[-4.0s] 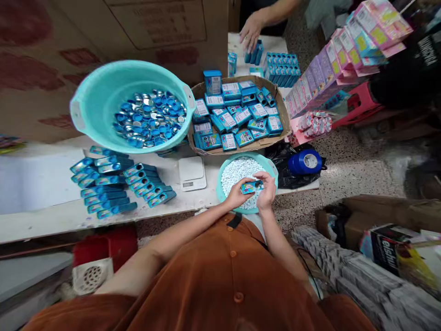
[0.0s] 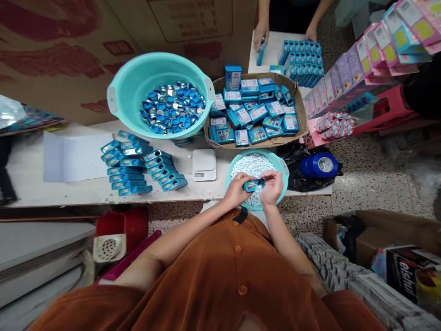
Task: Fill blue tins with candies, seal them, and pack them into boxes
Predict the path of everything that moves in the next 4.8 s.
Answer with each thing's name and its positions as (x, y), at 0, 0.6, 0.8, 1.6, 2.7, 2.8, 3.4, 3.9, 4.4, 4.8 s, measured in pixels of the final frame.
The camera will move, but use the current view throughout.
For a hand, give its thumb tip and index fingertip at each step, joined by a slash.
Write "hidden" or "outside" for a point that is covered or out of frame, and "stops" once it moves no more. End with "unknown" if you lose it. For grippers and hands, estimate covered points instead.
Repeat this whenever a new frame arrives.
blue candy tin: (254, 185) (248, 185) (245, 184) (245, 179) (249, 195) (251, 197) (245, 189) (203, 172) (194, 157) (205, 163)
left hand: (251, 190)/(257, 180) (249, 190)/(251, 179) (247, 190)/(249, 179) (247, 186)/(249, 175) (245, 201)/(255, 191) (247, 201)/(257, 192) (244, 197)/(247, 186) (207, 177)/(202, 169) (195, 162)/(193, 155) (205, 169)/(204, 161)
right hand: (281, 173)/(265, 176) (268, 180)/(264, 180) (260, 181)/(259, 180) (274, 171)/(270, 175) (284, 189)/(269, 198) (286, 190)/(272, 199) (286, 181)/(278, 190) (264, 189)/(263, 192) (260, 195)/(260, 194) (256, 188)/(257, 188)

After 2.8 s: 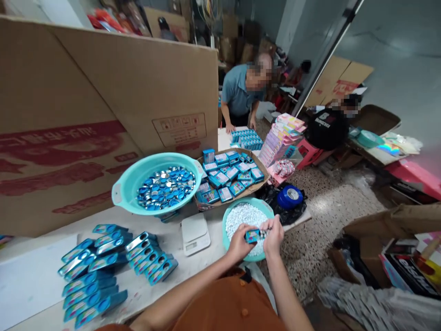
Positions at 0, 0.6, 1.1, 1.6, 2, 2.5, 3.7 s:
blue candy tin: (255, 235) (247, 231) (204, 233) (191, 223) (205, 224) (203, 221) (193, 223)
left hand: (253, 241)/(257, 228) (249, 239)/(247, 227) (209, 237)/(203, 230) (192, 228)/(189, 221) (205, 229)/(202, 222) (203, 223)/(200, 219) (186, 240)/(177, 228)
right hand: (276, 213)/(270, 226) (274, 211)/(271, 220) (262, 229)/(261, 232) (261, 235)/(260, 236) (255, 230)/(255, 231) (260, 230)/(257, 231) (257, 233)/(257, 235)

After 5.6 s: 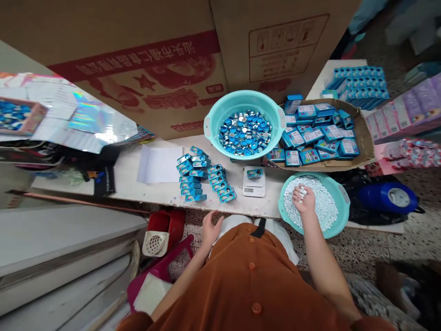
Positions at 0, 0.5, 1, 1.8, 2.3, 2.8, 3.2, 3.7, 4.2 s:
handful of white candies: (301, 193) (272, 174) (268, 169) (265, 169) (263, 168) (273, 174) (283, 184) (269, 175) (263, 169)
left hand: (222, 216)/(218, 211) (205, 211)/(203, 206) (203, 206)/(202, 203) (202, 203)/(201, 201) stops
right hand: (302, 186)/(303, 187) (280, 171)/(276, 173) (278, 165)/(270, 167) (275, 163)/(267, 168) (275, 162)/(267, 169) (283, 171)/(277, 175) (289, 182)/(287, 184) (278, 170)/(272, 170) (274, 164)/(263, 165)

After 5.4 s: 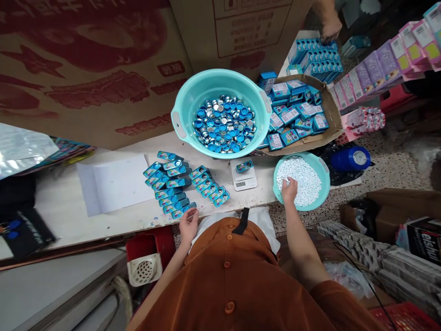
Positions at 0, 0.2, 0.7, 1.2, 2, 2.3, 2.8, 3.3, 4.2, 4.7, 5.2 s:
blue candy tin: (244, 166) (244, 166) (244, 166) (244, 166) (244, 166) (244, 166) (244, 166) (243, 167) (234, 206) (227, 201) (227, 201)
left hand: (198, 211)/(196, 210) (199, 212)/(196, 210) (198, 211)/(196, 209) (196, 210)/(194, 209) (192, 212)/(192, 210) (192, 211)/(191, 209) (191, 211)/(190, 209) (191, 211)/(190, 209) (196, 228)/(195, 225) unknown
right hand: (284, 181)/(286, 178) (287, 180)/(288, 178) (293, 179)/(292, 177) (287, 178)/(288, 176) (251, 166)/(247, 163) (250, 166)/(246, 163) (244, 165)/(241, 166) (247, 171)/(245, 161) (241, 209)/(233, 203) (268, 192)/(267, 185) (293, 183)/(299, 176)

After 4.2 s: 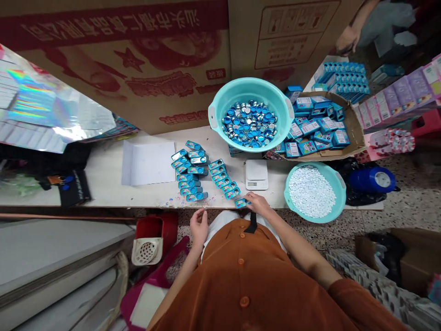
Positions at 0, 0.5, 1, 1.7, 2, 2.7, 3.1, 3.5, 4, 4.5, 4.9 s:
blue candy tin: hidden hidden hidden hidden hidden (289, 131) (311, 160) (320, 193) (329, 193) (334, 192) (334, 190)
handful of white candies: hidden hidden hidden hidden hidden hidden (323, 188) (339, 186) (350, 187) (354, 187) (354, 186)
right hand: (249, 205)/(242, 198) (278, 193)/(278, 187) (304, 192)/(312, 186) (303, 189)/(310, 185) (307, 187)/(309, 184) (312, 182)/(308, 187) (323, 178)/(323, 182) (342, 177)/(342, 181) (358, 176)/(353, 182) (363, 177)/(353, 182) (367, 175)/(355, 182)

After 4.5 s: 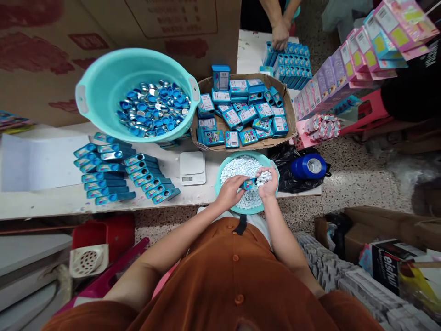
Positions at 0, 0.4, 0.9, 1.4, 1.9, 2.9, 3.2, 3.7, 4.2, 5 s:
blue candy tin: (249, 185) (249, 182) (249, 179) (250, 176) (251, 177) (252, 187) (252, 184) (230, 190) (226, 189) (243, 192)
left hand: (243, 190)/(251, 179) (245, 189)/(250, 177) (246, 186)/(251, 175) (248, 184)/(252, 172) (246, 183)/(251, 172) (248, 192)/(252, 180) (248, 192)/(249, 180) (231, 196)/(228, 186) (225, 196)/(222, 186) (238, 198)/(242, 187)
right hand: (272, 167)/(264, 172) (275, 165)/(265, 172) (277, 162)/(265, 168) (277, 159)/(263, 167) (274, 159)/(260, 166) (263, 176)/(249, 171) (275, 171)/(257, 165) (246, 172)/(247, 167) (243, 181)/(245, 186) (266, 168)/(260, 176)

